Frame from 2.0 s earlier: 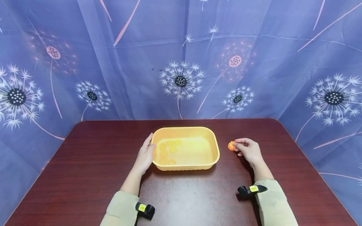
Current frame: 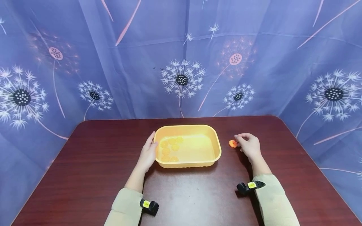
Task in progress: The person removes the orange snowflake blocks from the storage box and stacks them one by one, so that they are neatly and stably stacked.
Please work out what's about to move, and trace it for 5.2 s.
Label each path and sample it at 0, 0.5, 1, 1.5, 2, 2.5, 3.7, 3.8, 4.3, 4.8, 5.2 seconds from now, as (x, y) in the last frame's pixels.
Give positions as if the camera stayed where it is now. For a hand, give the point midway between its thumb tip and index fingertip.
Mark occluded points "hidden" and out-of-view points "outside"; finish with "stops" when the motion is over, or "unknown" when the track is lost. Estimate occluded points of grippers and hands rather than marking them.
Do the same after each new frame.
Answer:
right hand: (237, 137) (231, 132) (219, 129) (204, 129) (192, 131) (184, 133) (180, 140) (180, 141) (181, 144) stops

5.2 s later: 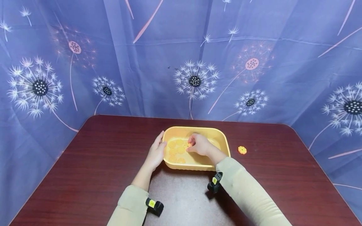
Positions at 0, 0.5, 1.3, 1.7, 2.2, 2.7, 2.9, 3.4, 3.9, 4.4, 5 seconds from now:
orange snowflake block: (189, 145) (187, 147) (186, 148) (187, 145) (194, 142) (199, 141) (201, 139) (207, 136) (216, 135) (225, 136) (233, 137)
right hand: (190, 147) (190, 146) (189, 145) (190, 142) (196, 140) (203, 139) (205, 138) (211, 135) (220, 133) (228, 136) (236, 136)

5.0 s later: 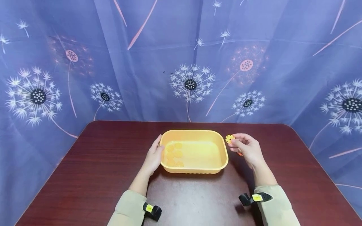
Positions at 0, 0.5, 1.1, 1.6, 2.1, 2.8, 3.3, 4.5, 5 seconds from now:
orange snowflake block: (230, 139) (234, 139) (240, 140) (243, 144) (243, 148) stops
right hand: (233, 138) (237, 138) (244, 139) (248, 143) (248, 147) stops

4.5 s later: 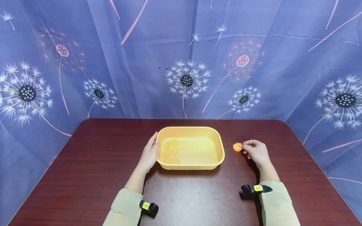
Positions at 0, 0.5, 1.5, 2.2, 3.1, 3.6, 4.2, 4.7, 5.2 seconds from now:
right hand: (245, 145) (245, 145) (235, 137) (217, 131) (192, 138) (181, 143) (179, 152) (177, 159) (178, 159)

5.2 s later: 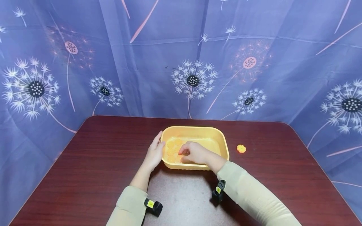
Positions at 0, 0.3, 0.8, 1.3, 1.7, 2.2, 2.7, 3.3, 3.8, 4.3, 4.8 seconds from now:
orange snowflake block: (180, 159) (181, 159) (182, 157) (183, 154) (184, 149) (189, 145) (193, 142) (202, 136) (209, 134) (216, 134) (223, 135)
right hand: (182, 159) (182, 159) (184, 158) (185, 154) (187, 148) (190, 144) (195, 141) (205, 135) (213, 134) (219, 133) (226, 134)

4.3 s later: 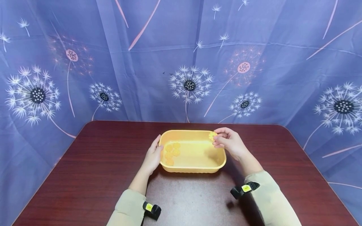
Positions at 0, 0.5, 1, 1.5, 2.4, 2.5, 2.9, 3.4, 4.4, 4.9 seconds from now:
orange snowflake block: (213, 136) (219, 137) (225, 139) (233, 140) (240, 145) (240, 146) (239, 148) (239, 149) stops
right hand: (216, 136) (222, 137) (228, 139) (236, 139) (244, 144) (243, 145) (243, 146) (244, 148) (245, 145) (239, 141)

